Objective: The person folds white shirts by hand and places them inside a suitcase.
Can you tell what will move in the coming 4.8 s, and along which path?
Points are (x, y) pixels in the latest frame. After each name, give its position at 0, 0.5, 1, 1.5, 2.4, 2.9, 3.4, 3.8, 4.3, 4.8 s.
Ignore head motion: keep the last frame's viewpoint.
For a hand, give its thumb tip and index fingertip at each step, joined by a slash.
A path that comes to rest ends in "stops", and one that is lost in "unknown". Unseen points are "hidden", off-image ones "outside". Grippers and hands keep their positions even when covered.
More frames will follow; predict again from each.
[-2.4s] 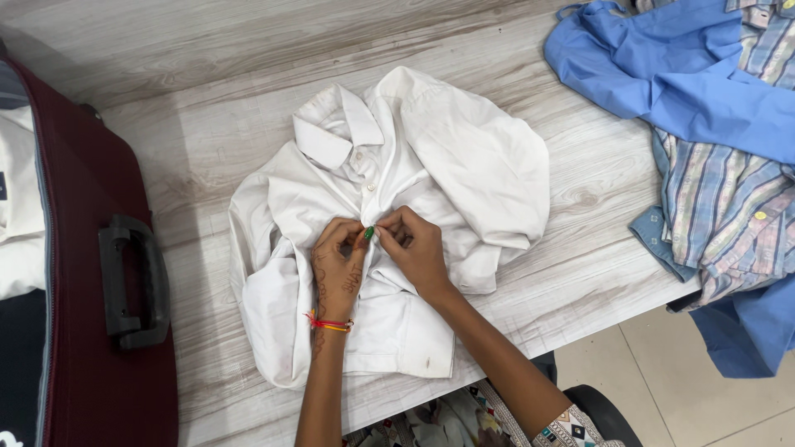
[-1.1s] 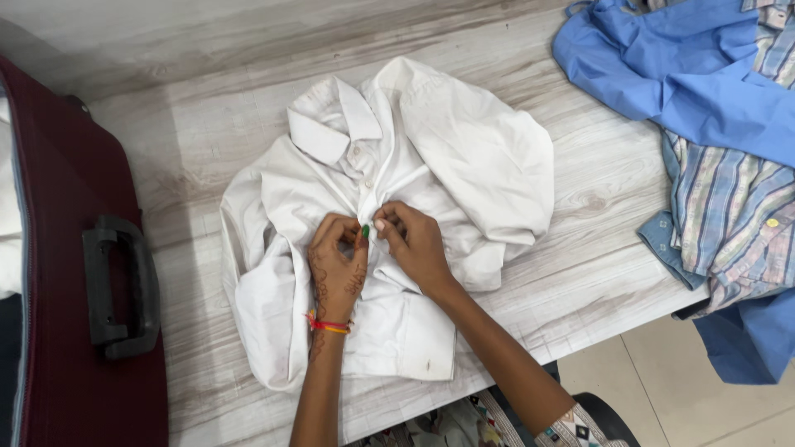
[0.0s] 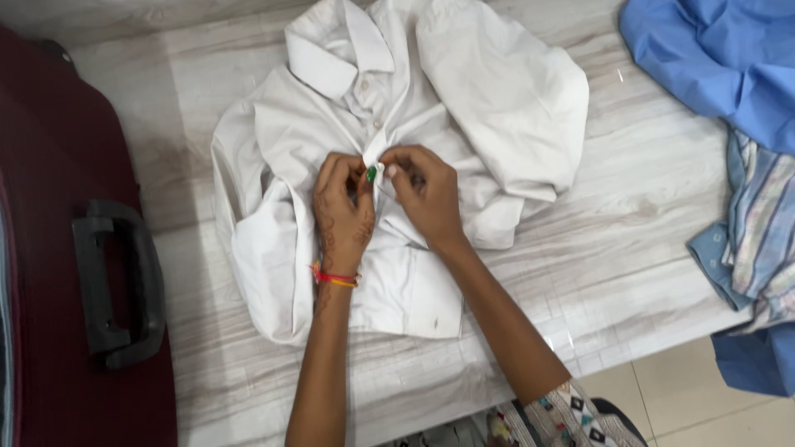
white long-sleeved button-up shirt: (393, 159) (391, 161) (392, 164) (392, 164) (399, 173) (397, 226) (380, 238) (452, 242) (401, 139) (404, 239)
left hand: (367, 178)/(365, 176) (372, 175)/(370, 168) (378, 178)/(369, 173) (374, 179)/(368, 172) (366, 194)/(370, 176) (376, 289)/(354, 263) (211, 306)/(214, 283) (182, 262)/(199, 248) outside (382, 323)/(378, 299)
right hand: (390, 171)/(385, 164) (386, 170)/(387, 166) (383, 172)/(387, 167) (382, 175)/(385, 168) (430, 179)/(428, 157) (488, 276)/(488, 253) (557, 251)/(555, 235) (707, 141)/(724, 128) (658, 131)/(644, 115) (500, 306)/(488, 290)

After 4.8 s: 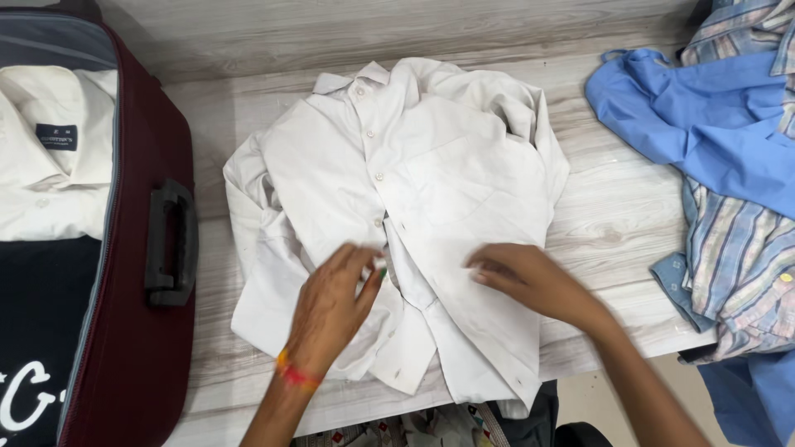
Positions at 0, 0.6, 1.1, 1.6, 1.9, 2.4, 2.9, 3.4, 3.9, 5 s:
white long-sleeved button-up shirt: (400, 217) (399, 208) (399, 212) (405, 208) (402, 206) (404, 204) (403, 207) (404, 208) (403, 207) (403, 199)
left hand: (378, 281)/(376, 264) (384, 222)/(378, 209) (389, 217)/(379, 211) (395, 217)/(387, 214) (395, 221)/(393, 215) (398, 222)/(399, 213) (398, 221)/(398, 212) (396, 221)/(394, 209) (407, 218)/(398, 214) (398, 205)/(392, 207)
right hand: (473, 276)/(466, 267) (401, 224)/(406, 217) (408, 241)/(407, 226) (408, 214)/(408, 212) (418, 215)/(422, 211) (419, 216)/(428, 208) (412, 219)/(421, 205) (411, 220)/(418, 205) (411, 226)/(413, 205) (408, 211)/(413, 205)

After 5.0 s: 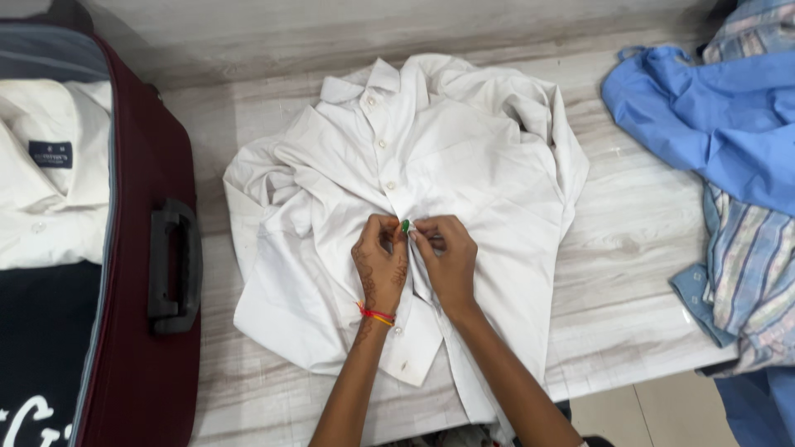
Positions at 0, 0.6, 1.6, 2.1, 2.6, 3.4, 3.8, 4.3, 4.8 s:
white long-sleeved button-up shirt: (407, 217) (403, 195) (400, 195) (400, 192) (400, 193) (408, 206) (411, 220) (410, 210) (408, 211)
left hand: (402, 223)/(397, 225) (390, 204)/(386, 204) (384, 201)/(381, 202) (383, 201)/(380, 200) (384, 199)/(381, 198) (384, 282)/(370, 237) (389, 286)/(381, 267) (397, 278)/(384, 277) (396, 279)/(385, 278)
right hand: (413, 229)/(419, 223) (403, 203)/(406, 194) (402, 201)/(403, 194) (397, 196)/(401, 195) (397, 195)/(402, 194) (458, 198)/(456, 192) (466, 261)/(470, 241) (467, 249)/(469, 239) (471, 256)/(479, 250)

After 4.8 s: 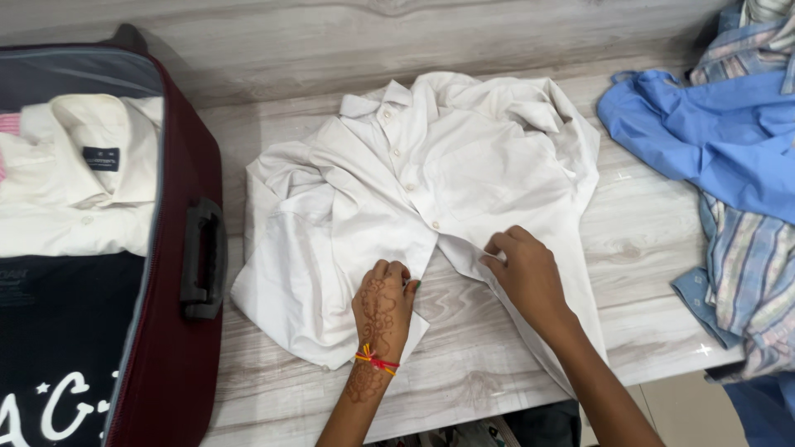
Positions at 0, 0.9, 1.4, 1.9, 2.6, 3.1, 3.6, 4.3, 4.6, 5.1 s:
left hand: (414, 281)/(403, 280) (432, 254)/(428, 249) (433, 254)/(430, 247) (429, 256)/(428, 245) (435, 259)/(426, 261) (427, 254)/(423, 251) (430, 259)/(427, 254) (425, 256)/(424, 250) (425, 258)/(425, 253) (412, 288)/(414, 270)
right hand: (484, 260)/(492, 255) (443, 255)/(452, 248) (443, 257)/(449, 254) (449, 256)/(444, 256) (436, 265)/(445, 261) (435, 260)/(440, 253) (441, 260)/(444, 256) (440, 257)/(442, 253) (447, 247)/(442, 247) (466, 218)/(457, 221)

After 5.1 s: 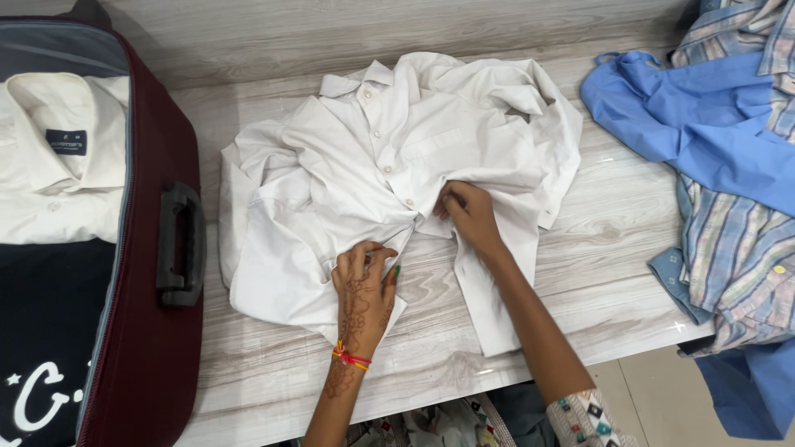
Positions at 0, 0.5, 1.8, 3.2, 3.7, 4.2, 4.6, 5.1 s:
left hand: (392, 270)/(393, 253) (376, 273)/(378, 256) (403, 245)/(404, 235) (393, 242)/(395, 232) (400, 239)/(401, 229) (406, 235)/(397, 228) (407, 238)/(400, 231) (393, 240)/(392, 231)
right hand: (446, 200)/(438, 204) (446, 263)/(451, 246) (413, 242)/(421, 243) (409, 239)/(411, 236) (415, 234)/(418, 232) (410, 241)/(419, 238) (410, 244)/(420, 242) (401, 248)/(412, 244)

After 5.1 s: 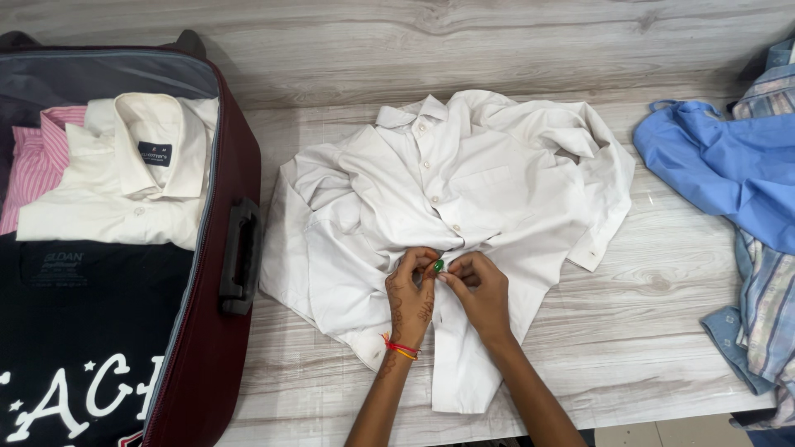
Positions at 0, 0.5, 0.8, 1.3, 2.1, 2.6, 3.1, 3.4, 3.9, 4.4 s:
white long-sleeved button-up shirt: (448, 231) (449, 231) (449, 227) (450, 223) (446, 216) (450, 223) (445, 214) stops
left hand: (435, 267)/(434, 258) (437, 265)/(435, 256) (430, 269)/(432, 257) (424, 314)/(424, 300) (460, 305)/(459, 298) (458, 276)/(456, 268) (448, 264)/(446, 255) stops
right hand: (441, 275)/(452, 272) (456, 266)/(453, 263) (470, 256)/(462, 255) (486, 271)/(496, 250) (501, 296)/(503, 286) (461, 285)/(469, 286) (455, 263)/(459, 262) (455, 264)/(458, 261) (461, 262)/(457, 262) (453, 271)/(456, 268)

